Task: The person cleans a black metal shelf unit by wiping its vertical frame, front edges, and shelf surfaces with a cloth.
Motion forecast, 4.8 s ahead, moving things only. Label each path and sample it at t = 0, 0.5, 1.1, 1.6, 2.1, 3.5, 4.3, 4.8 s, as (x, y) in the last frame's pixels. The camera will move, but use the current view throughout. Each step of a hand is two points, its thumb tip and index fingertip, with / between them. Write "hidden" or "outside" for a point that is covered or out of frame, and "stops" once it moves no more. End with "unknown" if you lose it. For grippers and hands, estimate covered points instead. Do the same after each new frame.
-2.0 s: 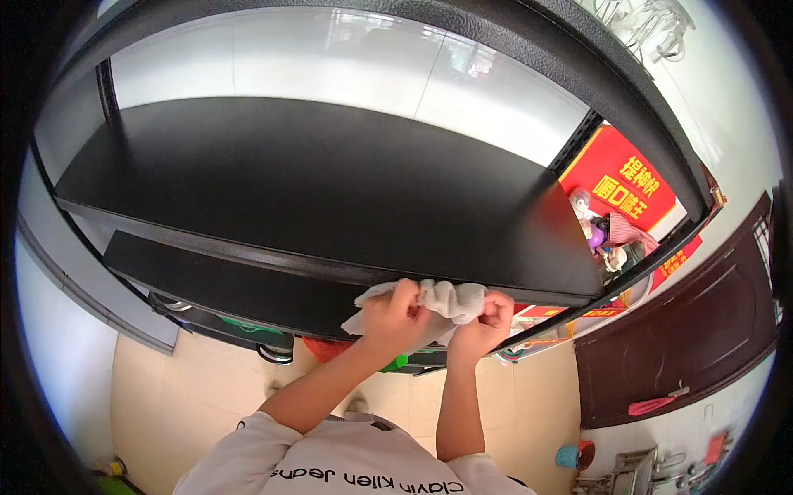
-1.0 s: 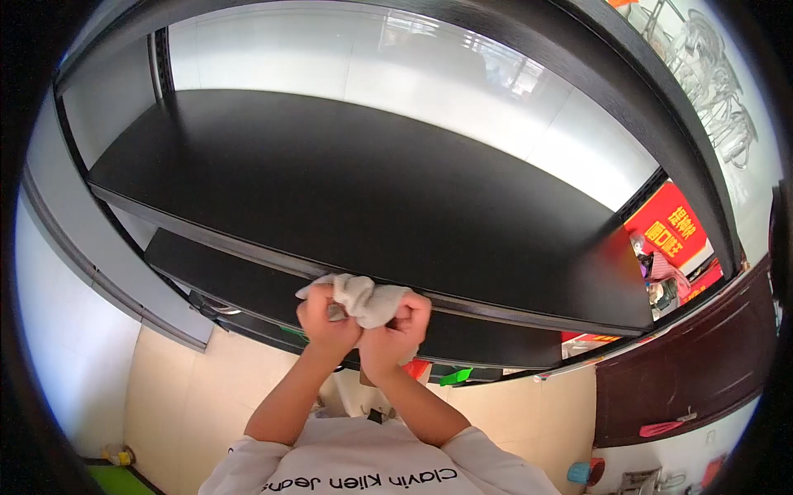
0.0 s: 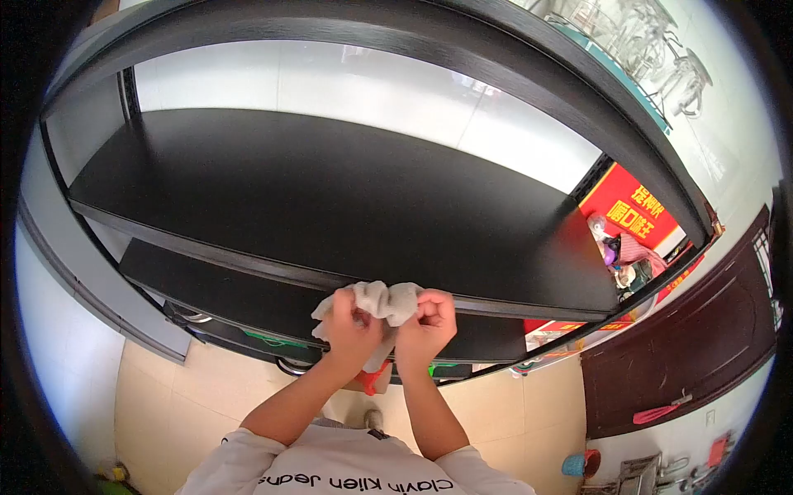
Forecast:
light gray cleaning cloth: (382, 307) (492, 322) (336, 298) (409, 289) (492, 287) (189, 247) (238, 254) (201, 242)
left hand: (378, 302)/(362, 295) (477, 319)/(475, 316) (334, 290)/(320, 281) (390, 275)/(386, 247) (495, 301)/(492, 268) (186, 253)/(185, 225) (225, 257)/(232, 240) (186, 248)/(189, 236)
right hand: (406, 299)/(417, 299) (511, 310)/(522, 314) (340, 295)/(360, 291) (452, 274)/(466, 259) (504, 311)/(509, 277) (209, 246)/(210, 211) (275, 259)/(266, 233) (227, 260)/(223, 227)

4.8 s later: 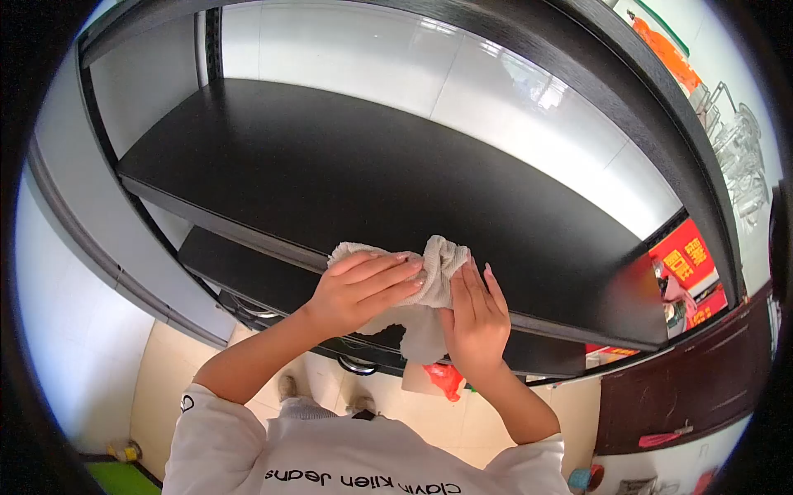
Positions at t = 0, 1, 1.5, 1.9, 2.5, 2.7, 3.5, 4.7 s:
light gray cleaning cloth: (421, 287) (212, 213) (398, 281) (497, 313) (388, 278) (290, 249) (154, 199) (415, 294)
left hand: (396, 292)/(414, 282) (199, 218)/(204, 205) (371, 272)/(393, 263) (472, 309)/(500, 295) (361, 280)/(382, 264) (268, 245)/(282, 229) (154, 206)/(153, 182) (382, 306)/(412, 277)
right hand: (447, 307)/(458, 275) (236, 233)/(229, 203) (441, 304)/(435, 272) (531, 329)/(529, 302) (424, 302)/(416, 272) (329, 271)/(317, 237) (171, 210)/(159, 182) (451, 315)/(445, 285)

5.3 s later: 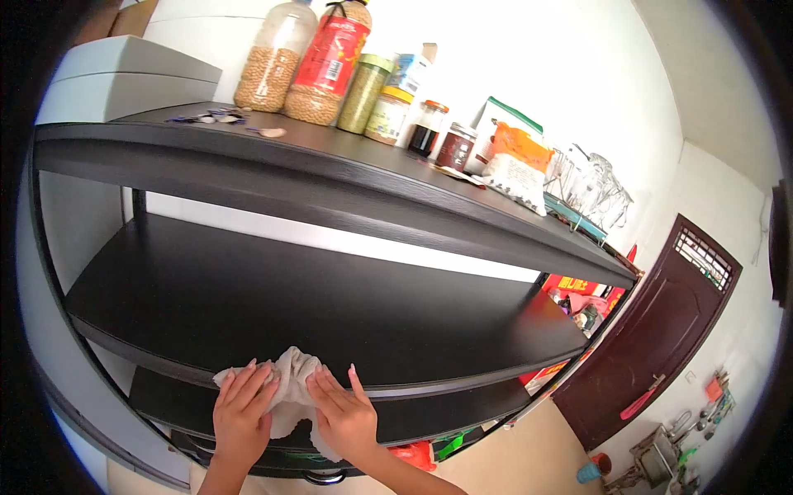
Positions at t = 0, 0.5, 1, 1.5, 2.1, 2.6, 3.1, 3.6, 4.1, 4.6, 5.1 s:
light gray cleaning cloth: (289, 390) (228, 382) (219, 386) (326, 408) (334, 394) (205, 371) (241, 379) (412, 392) (362, 394) (160, 368) (188, 376)
left hand: (263, 408)/(276, 386) (113, 460)/(96, 431) outside/(125, 460) outside (366, 434)/(354, 396) (208, 393)/(194, 343) (229, 391)/(234, 358) (400, 398)/(404, 368) (343, 394)/(355, 373) (147, 363)/(149, 337) (176, 377)/(170, 344)
right hand: (326, 402)/(310, 377) (257, 396)/(246, 367) (253, 396)/(241, 371) (354, 399)/(342, 383) (365, 398)/(351, 381) (228, 379)/(216, 353) (277, 392)/(253, 366) (442, 390)/(425, 373) (389, 394)/(374, 375) (178, 367)/(163, 345) (217, 376)/(190, 357)

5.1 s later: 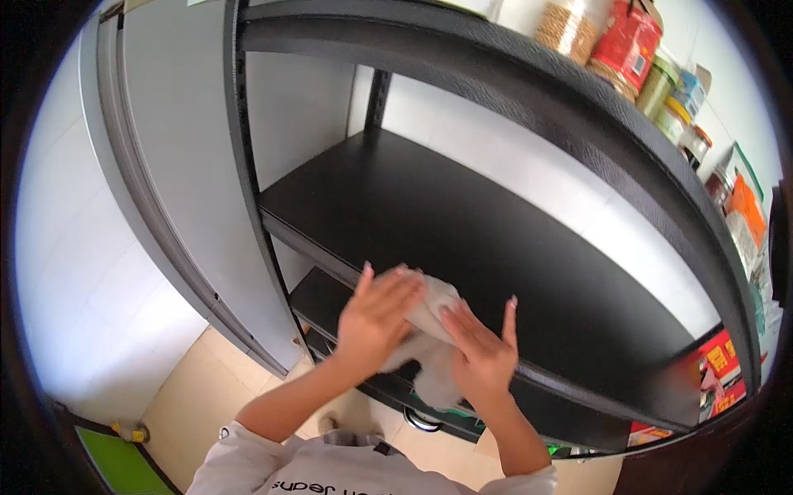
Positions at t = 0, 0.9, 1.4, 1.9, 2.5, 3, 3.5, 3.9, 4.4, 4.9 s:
light gray cleaning cloth: (429, 327) (262, 219) (290, 228) (426, 325) (318, 247) (277, 217) (393, 293) (497, 350) (400, 295) (275, 221)
left hand: (405, 320)/(422, 288) (261, 254)/(268, 228) (325, 293)/(317, 258) (432, 380)/(452, 347) (328, 292)/(335, 268) (305, 273)/(288, 237) (396, 341)/(411, 314) (477, 385)/(506, 366) (397, 331)/(410, 317) (287, 263)/(286, 240)
right hand: (464, 336)/(447, 311) (286, 231)/(282, 203) (306, 248)/(293, 211) (462, 344)/(468, 314) (334, 261)/(323, 226) (284, 233)/(282, 203) (431, 319)/(426, 284) (535, 376)/(538, 347) (433, 320)/(432, 285) (284, 230)/(284, 199)

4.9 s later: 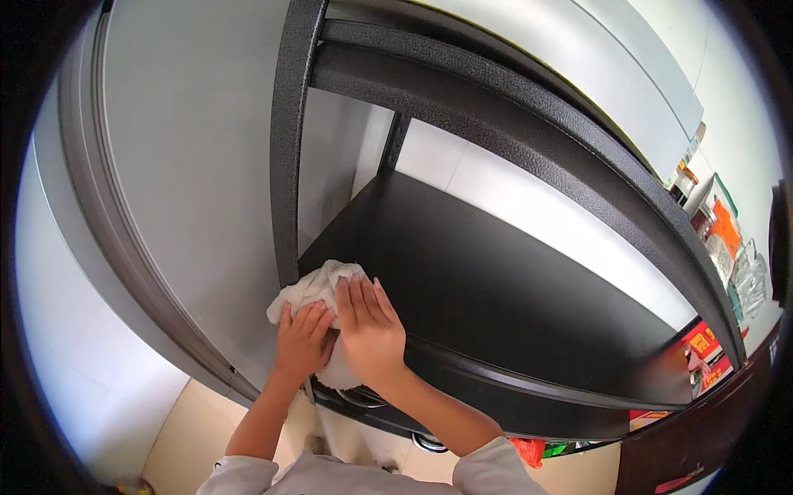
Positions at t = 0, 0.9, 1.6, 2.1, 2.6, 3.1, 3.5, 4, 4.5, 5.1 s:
light gray cleaning cloth: (320, 297) (557, 389) (375, 329) (326, 307) (533, 385) (550, 386) (375, 319) (344, 309) (563, 390) (506, 372)
left hand: (328, 335)/(328, 313) (535, 421)/(561, 401) (379, 364)/(388, 341) (359, 348)/(348, 320) (519, 418)/(538, 392) (521, 408)/(546, 396) (372, 357)/(378, 336) (372, 360)/(366, 323) (536, 428)/(563, 402) (474, 398)/(497, 385)
right hand: (348, 314)/(345, 280) (590, 400)/(594, 384) (417, 348)/(411, 321) (362, 325)/(351, 295) (576, 398)/(574, 378) (583, 393)/(587, 372) (412, 339)/(417, 307) (389, 333)/(381, 303) (592, 400)/(596, 378) (544, 383)/(546, 365)

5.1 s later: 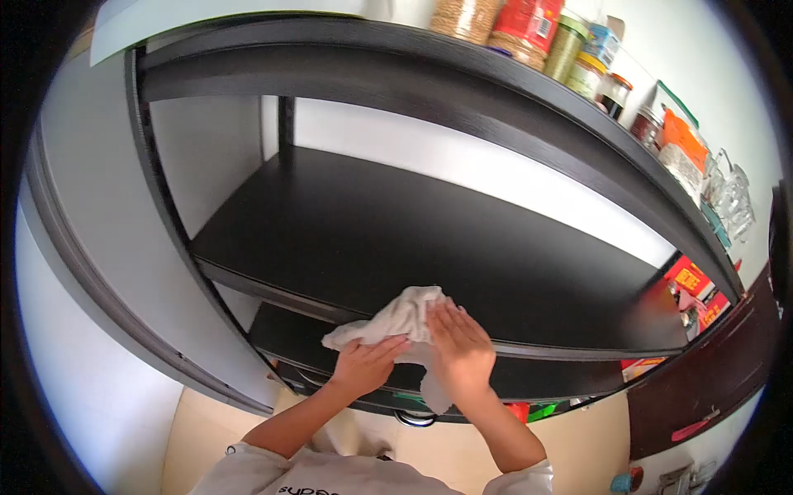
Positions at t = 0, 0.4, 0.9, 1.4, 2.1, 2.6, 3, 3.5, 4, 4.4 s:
light gray cleaning cloth: (401, 325) (211, 266) (203, 264) (171, 236) (155, 233) (147, 225) (165, 251) (137, 215) (179, 284) (133, 205)
left hand: (387, 360)/(406, 342) (236, 312)/(224, 284) (231, 288)/(196, 255) (176, 246)/(147, 217) (140, 181)/(137, 155) (135, 171)/(134, 148) (152, 220)/(154, 203) (123, 151)/(127, 130) (172, 260)/(170, 243) (115, 129)/(118, 105)
right hand: (439, 334)/(432, 311) (226, 276)/(224, 247) (214, 270)/(211, 247) (172, 217)/(179, 182) (137, 183)/(151, 180) (134, 168)/(143, 166) (160, 221)/(164, 216) (126, 144)/(132, 139) (168, 247)/(170, 234) (119, 125)/(128, 130)

